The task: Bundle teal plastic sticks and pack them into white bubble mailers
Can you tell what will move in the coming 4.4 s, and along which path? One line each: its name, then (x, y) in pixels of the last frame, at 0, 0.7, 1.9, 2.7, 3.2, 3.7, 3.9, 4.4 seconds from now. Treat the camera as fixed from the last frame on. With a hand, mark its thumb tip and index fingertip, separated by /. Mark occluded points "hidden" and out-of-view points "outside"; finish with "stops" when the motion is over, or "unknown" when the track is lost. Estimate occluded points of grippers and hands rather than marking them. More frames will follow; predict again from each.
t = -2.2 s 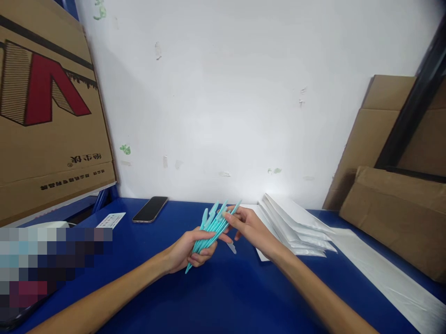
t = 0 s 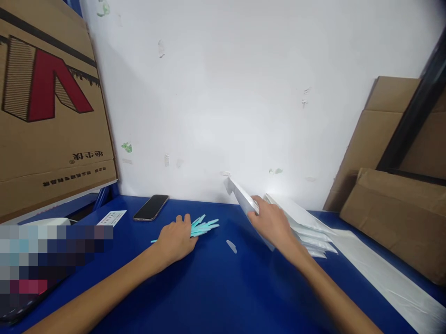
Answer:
bundle of teal plastic sticks: (194, 229) (194, 228) (204, 232) (202, 232) (206, 226) (206, 224) (206, 224) (206, 234)
white bubble mailer: (249, 207) (249, 204) (241, 226) (249, 235) stops
left hand: (196, 232)/(189, 226) (190, 236)/(188, 230) (216, 221)/(211, 229) (213, 226)/(211, 234) (222, 231)/(205, 237) (225, 235)/(214, 244) (226, 236)/(211, 250) unknown
right hand: (255, 212)/(252, 201) (258, 213)/(254, 203) (241, 230)/(246, 227) (243, 216)/(252, 221) (230, 209)/(229, 186) (212, 234)/(209, 205) (210, 235)/(215, 200) (212, 244)/(198, 214)

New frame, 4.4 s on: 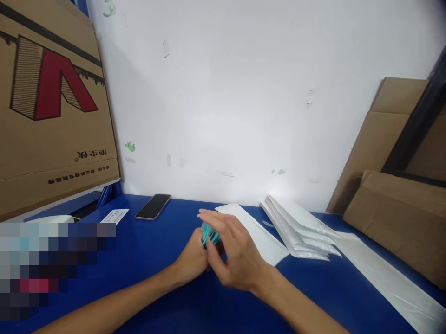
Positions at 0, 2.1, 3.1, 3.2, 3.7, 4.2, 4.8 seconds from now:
bundle of teal plastic sticks: (209, 234) (196, 213) (194, 207) (192, 207) (190, 211) (200, 215) (207, 225)
white bubble mailer: (390, 282) hidden (231, 219) (231, 219) (233, 230) (252, 239) (258, 243)

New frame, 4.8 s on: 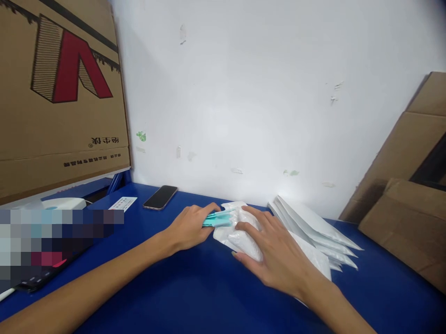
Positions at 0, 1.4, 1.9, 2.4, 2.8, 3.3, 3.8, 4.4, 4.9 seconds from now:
bundle of teal plastic sticks: (214, 220) (220, 233) (218, 242) (218, 245) (219, 242) (219, 232) (226, 227) (276, 201) hidden
white bubble mailer: (268, 245) (269, 255) (269, 257) (268, 258) (271, 259) (272, 258) (276, 253) (294, 217) (302, 230)
left hand: (213, 223)/(220, 219) (213, 229)/(221, 220) (209, 238)/(234, 218) (211, 241)/(235, 217) (210, 235)/(241, 216) (215, 234)/(233, 212) (220, 236)/(238, 213) (249, 279)/(252, 228) (270, 333)/(265, 242)
right hand: (241, 253)/(237, 231) (235, 258)/(223, 229) (231, 260)/(224, 228) (230, 258)/(225, 233) (232, 255)/(224, 233) (233, 250)/(223, 231) (240, 242)/(233, 220) (278, 222)/(316, 207) (302, 237)/(349, 220)

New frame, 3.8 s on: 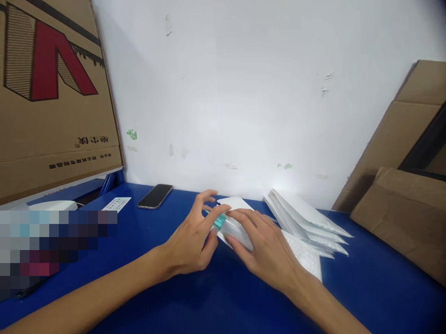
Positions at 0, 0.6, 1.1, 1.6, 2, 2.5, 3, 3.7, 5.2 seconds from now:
bundle of teal plastic sticks: (220, 222) (266, 194) hidden hidden hidden hidden hidden hidden hidden
white bubble mailer: (268, 245) (283, 208) (288, 221) (254, 220) (244, 228) (238, 266) (231, 271) (231, 275) (219, 262)
left hand: (213, 232)/(231, 208) (243, 271)/(245, 222) (263, 322)/(257, 234) (258, 281)/(260, 234) (234, 241)/(240, 228) (227, 224)/(227, 232) (219, 209)/(219, 209) (216, 216)/(220, 214) (215, 198)/(217, 209)
right hand: (233, 236)/(226, 215) (269, 214)/(303, 197) (290, 227)/(333, 208) (276, 201)/(281, 186) (257, 208)/(249, 194) (258, 204)/(250, 211) (248, 214)/(242, 210) (251, 217)/(241, 216) (243, 205)/(239, 221)

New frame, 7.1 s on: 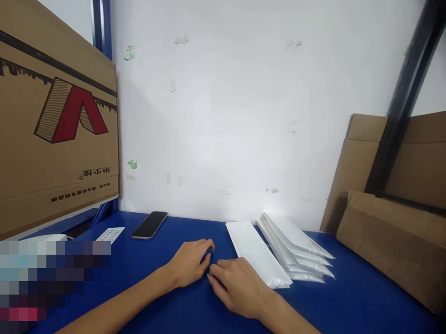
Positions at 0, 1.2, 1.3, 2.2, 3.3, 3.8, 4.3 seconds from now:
white bubble mailer: (256, 251) (251, 255) (250, 255) (248, 242) (241, 266) (239, 247) (247, 254)
left hand: (208, 254)/(213, 253) (211, 260)/(216, 260) (212, 260)/(217, 260) (211, 256)/(216, 253) (194, 232)/(198, 237) (195, 236)/(207, 244) (196, 247)/(202, 255)
right hand: (213, 277)/(219, 285) (242, 239)/(247, 238) (239, 243)/(245, 239) (242, 246)/(244, 221) (236, 273)/(230, 253) (227, 264)/(217, 236) (244, 277)/(225, 246)

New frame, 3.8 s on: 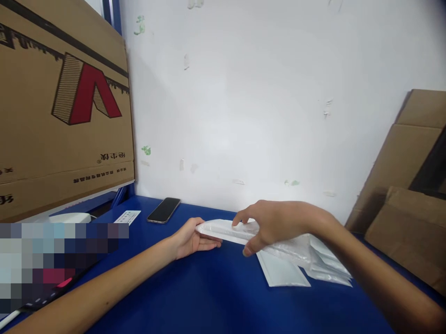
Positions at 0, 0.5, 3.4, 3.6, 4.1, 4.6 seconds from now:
white bubble mailer: (280, 267) (280, 267) (280, 267) (280, 267) (247, 239) (241, 235)
white bubble mailer: (256, 238) (264, 247) (389, 299) stops
left hand: (208, 224)/(220, 232) (209, 235)/(215, 243) (226, 259)/(236, 250) (226, 258)/(237, 249) (226, 259)/(236, 250) (227, 244)/(230, 229)
right hand: (246, 257)/(233, 226) (266, 273)/(242, 237) unknown

